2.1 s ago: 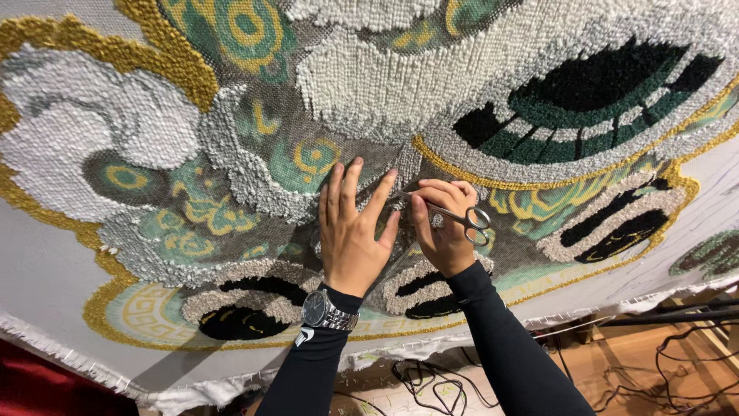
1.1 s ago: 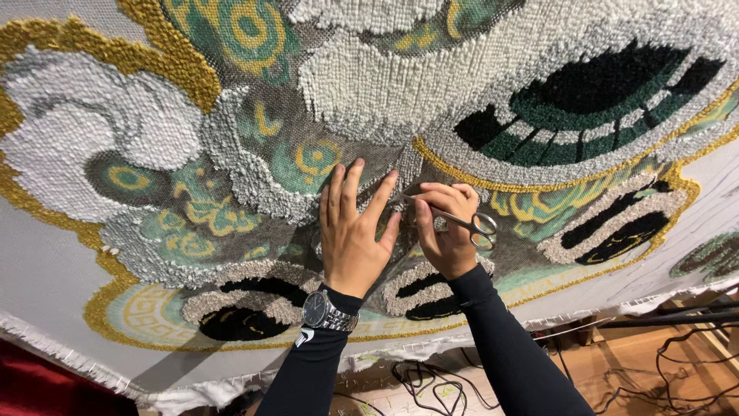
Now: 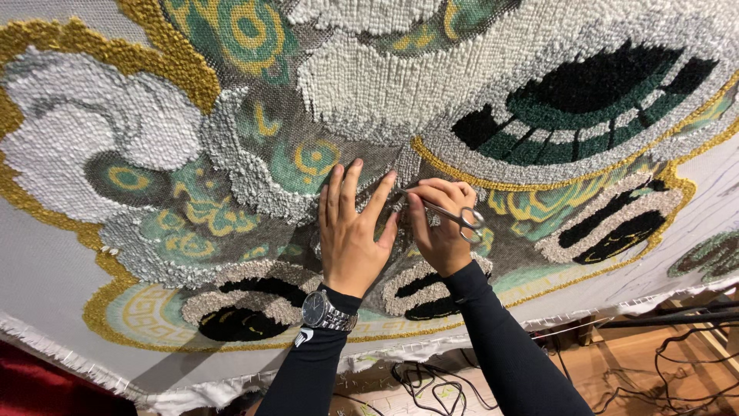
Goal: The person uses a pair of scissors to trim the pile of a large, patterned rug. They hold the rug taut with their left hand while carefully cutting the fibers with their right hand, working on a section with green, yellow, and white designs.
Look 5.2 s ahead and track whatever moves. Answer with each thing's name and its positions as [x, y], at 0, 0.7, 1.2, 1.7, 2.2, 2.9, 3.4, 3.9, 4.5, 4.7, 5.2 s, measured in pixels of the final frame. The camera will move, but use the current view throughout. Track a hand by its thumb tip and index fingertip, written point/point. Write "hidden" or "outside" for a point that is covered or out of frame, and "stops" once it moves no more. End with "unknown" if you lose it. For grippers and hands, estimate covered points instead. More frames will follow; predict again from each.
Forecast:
small metal scissors: [443, 213] [451, 213] [444, 210] [445, 213] [453, 213] [454, 213] [455, 212] [459, 211] [458, 209] [456, 206] [454, 206]

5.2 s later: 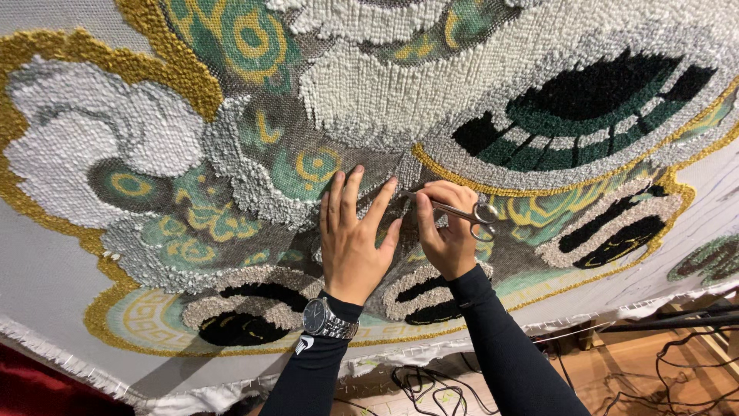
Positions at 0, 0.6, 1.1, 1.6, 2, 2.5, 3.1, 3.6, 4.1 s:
small metal scissors: [454, 211] [449, 212] [454, 217] [439, 214] [446, 214] [448, 215] [447, 214] [449, 215] [452, 225]
left hand: [400, 222]/[394, 181] [399, 223]/[393, 181] [398, 223]/[393, 182] [394, 223]/[379, 175] stops
right hand: [421, 198]/[423, 192] [418, 197]/[419, 194] [419, 203]/[417, 199] [409, 197]/[410, 193] [413, 198]/[412, 194] [415, 200]/[414, 196] [415, 199]/[412, 196] [416, 200]/[412, 196] [419, 210]/[417, 206]

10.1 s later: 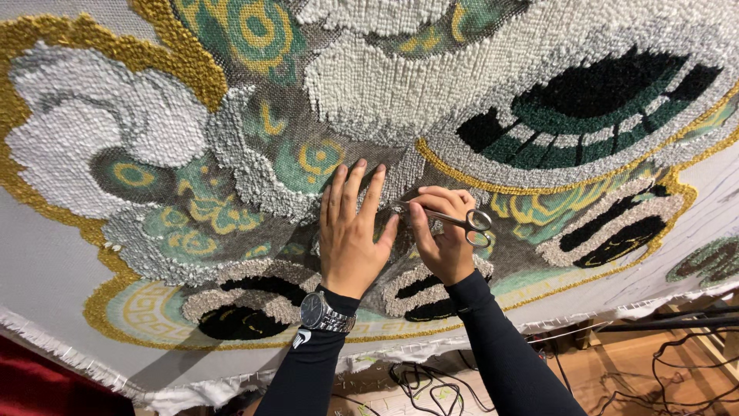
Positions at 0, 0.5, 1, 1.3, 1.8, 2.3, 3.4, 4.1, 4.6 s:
left hand: [396, 217]/[381, 168] [397, 217]/[380, 169] [396, 216]/[382, 169] [396, 215]/[381, 167] [388, 206]/[381, 169] stops

